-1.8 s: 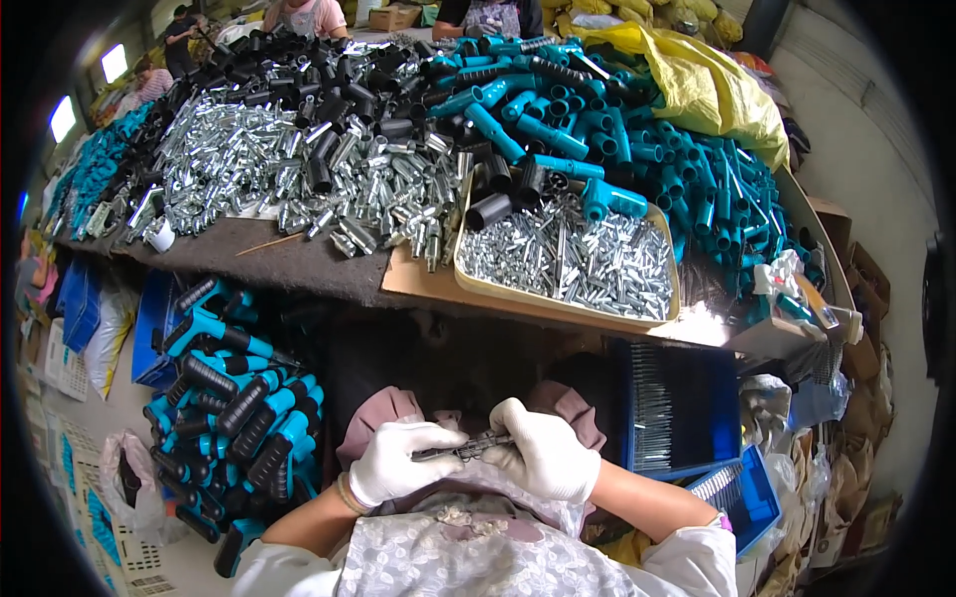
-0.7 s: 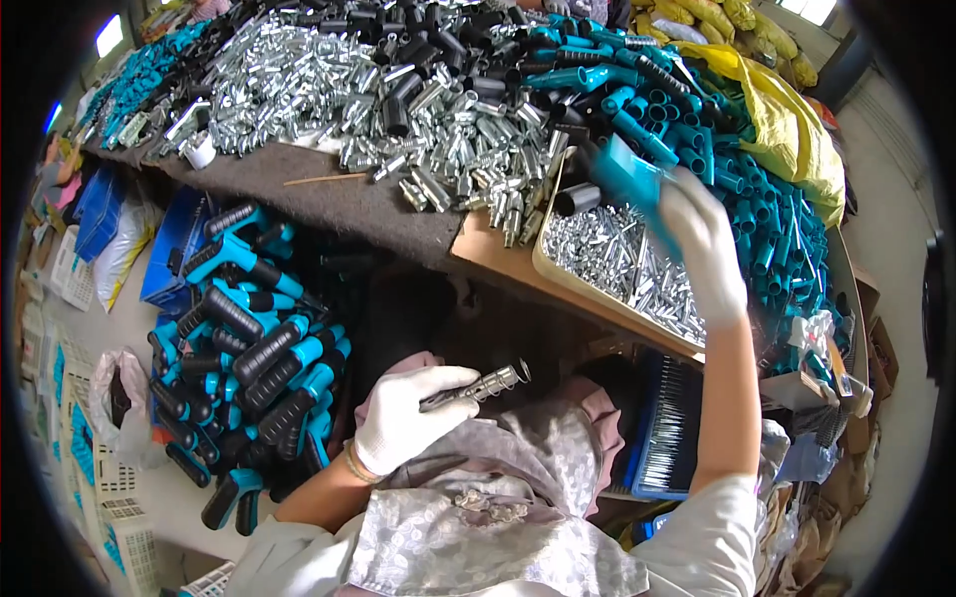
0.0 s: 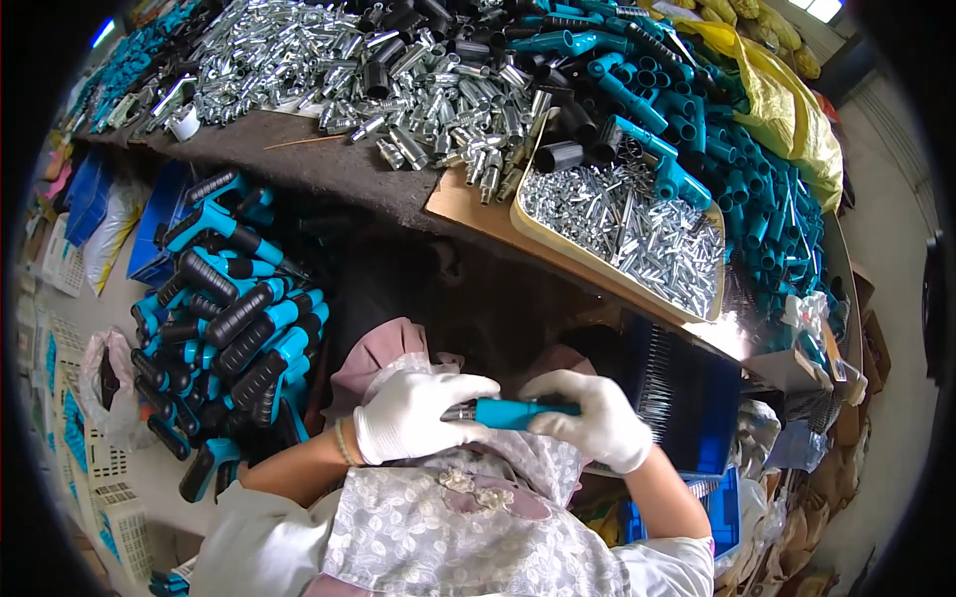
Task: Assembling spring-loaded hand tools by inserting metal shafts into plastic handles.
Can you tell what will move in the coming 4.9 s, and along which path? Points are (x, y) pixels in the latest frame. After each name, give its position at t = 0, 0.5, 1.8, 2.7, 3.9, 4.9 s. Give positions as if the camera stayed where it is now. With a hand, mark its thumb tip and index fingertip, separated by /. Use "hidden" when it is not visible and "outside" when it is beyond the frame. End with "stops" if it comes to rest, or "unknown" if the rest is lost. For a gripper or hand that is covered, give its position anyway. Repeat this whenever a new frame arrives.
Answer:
teal slotted plastic tube: (523, 413) (480, 431) (479, 402) (481, 403) (497, 373) (488, 364)
left hand: (481, 430)/(489, 393) (487, 457)/(506, 409) (482, 418)/(484, 391) (472, 421)/(478, 393) (478, 400)/(490, 355) (468, 390)/(479, 341)
right hand: (535, 426)/(530, 392) (494, 428)/(482, 400) (510, 406)/(511, 397) (513, 399)/(512, 393) (534, 315)/(538, 312) (545, 302)/(529, 300)

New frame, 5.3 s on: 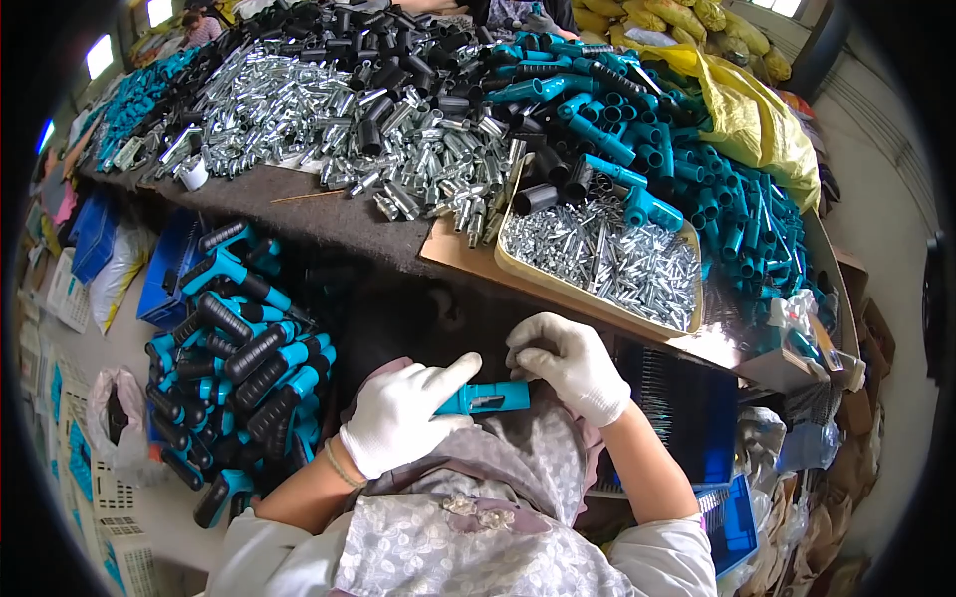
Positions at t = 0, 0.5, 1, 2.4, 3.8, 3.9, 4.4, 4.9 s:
teal slotted plastic tube: (484, 398) (469, 406) (475, 403) (472, 334) (467, 362) (495, 384) (502, 404) (507, 407)
black plastic sleeve: (580, 181) (580, 181) (580, 181) (580, 181) (553, 260) (556, 315) (548, 346) (489, 411)
left hand: (461, 425)/(471, 363) (459, 423)/(478, 355) (466, 421)/(484, 353) (459, 378)/(455, 337) (450, 382)/(468, 359) (475, 405)/(494, 381) (483, 416)/(496, 402) (503, 431)/(503, 414)
right hand: (524, 354)/(512, 347) (474, 388)/(480, 381) (484, 422)/(479, 384) (478, 362)/(482, 359) (556, 274)/(539, 248) (596, 317)/(553, 276) (600, 343)/(549, 298) (513, 414)/(513, 371)

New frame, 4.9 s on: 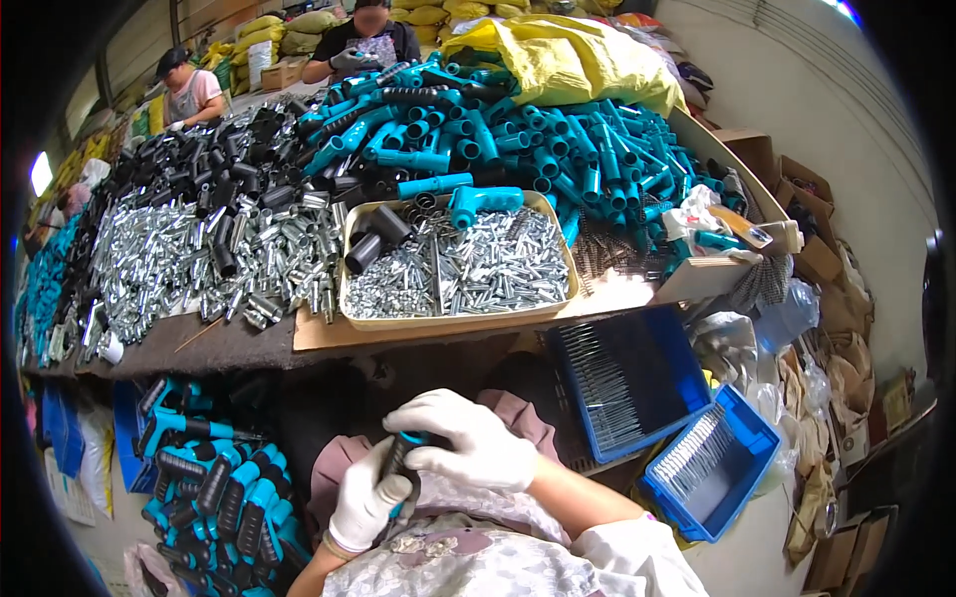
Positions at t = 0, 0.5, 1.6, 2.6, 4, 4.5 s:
teal slotted plastic tube: (406, 455) (436, 458) (395, 436) (388, 459) (350, 463) (382, 511)
black plastic sleeve: (400, 463) (428, 464) (390, 443) (386, 463) (355, 459) (389, 507)
teal pistol-grip handle: (481, 203) (481, 203) (471, 201) (457, 359) (424, 409) (466, 462)
dark coil spring: hidden hidden (415, 401) (405, 423) hidden hidden
left hand: (404, 482)/(420, 458) (449, 488)/(428, 445) (411, 470)/(389, 420) (404, 490)/(374, 442) (371, 480)/(354, 451) (404, 521)/(387, 488)
right hand: (412, 460)/(394, 422) (598, 276)/(603, 256) (487, 194)/(478, 173) (477, 365)/(455, 314) (465, 413)/(412, 359) (462, 381)/(432, 374)

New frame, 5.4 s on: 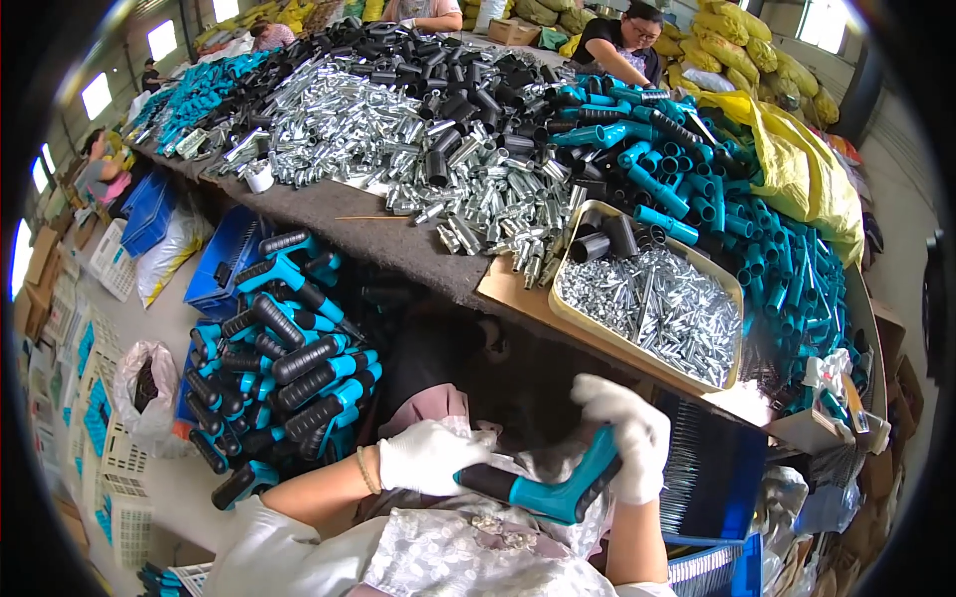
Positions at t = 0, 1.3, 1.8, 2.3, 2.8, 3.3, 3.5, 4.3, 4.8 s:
metal shaft assembly with spring: hidden (569, 356) (537, 384) (504, 411) (505, 436) (503, 440) (514, 458) (512, 449) (509, 457)
teal slotted plastic tube: (485, 481) (560, 414) (551, 430) (530, 442) (538, 458) (537, 460) (547, 467) (543, 463) hidden
black plastic sleeve: (488, 481) (553, 456) (555, 462) hidden hidden hidden hidden hidden hidden
teal pistol-grip handle: (574, 487) (545, 492) (563, 494) (622, 477) (625, 478) (632, 478) (631, 472) (638, 479) (622, 473)
silver metal nozzle: hidden (434, 215) (476, 305) (468, 378) (467, 408) (467, 415) (487, 448) (473, 427) (484, 443)
left hand: (478, 483)/(490, 447) (451, 243)/(450, 235) (481, 311)/(486, 278) (477, 394)/(468, 367) (478, 431)/(481, 377) (482, 432)/(483, 405) (475, 456)/(496, 445) (473, 436)/(487, 417) (477, 456)/(495, 439)
right hand: (621, 428)/(589, 413) (563, 425)/(538, 387) (533, 420)/(531, 381) (502, 440)/(518, 399) (504, 461)/(511, 427) (507, 463)/(515, 429) (519, 479)/(512, 456) (515, 472)/(517, 444) (518, 477)/(511, 471)

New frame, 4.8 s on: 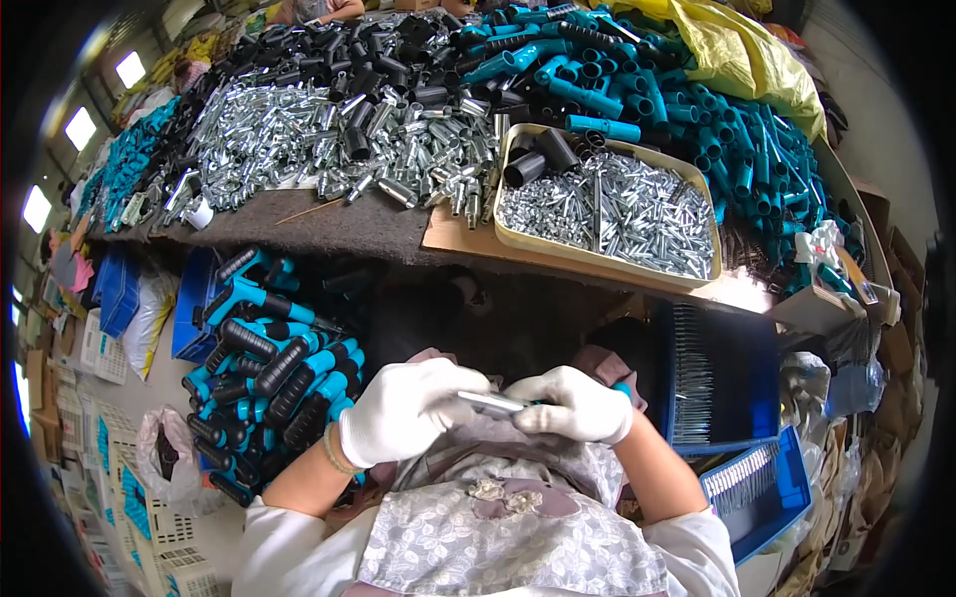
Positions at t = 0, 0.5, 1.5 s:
teal pistol-grip handle: (623, 393) (642, 393) (624, 382)
right hand: (513, 422)/(508, 418) (500, 430)/(508, 397) (512, 426)/(507, 401)

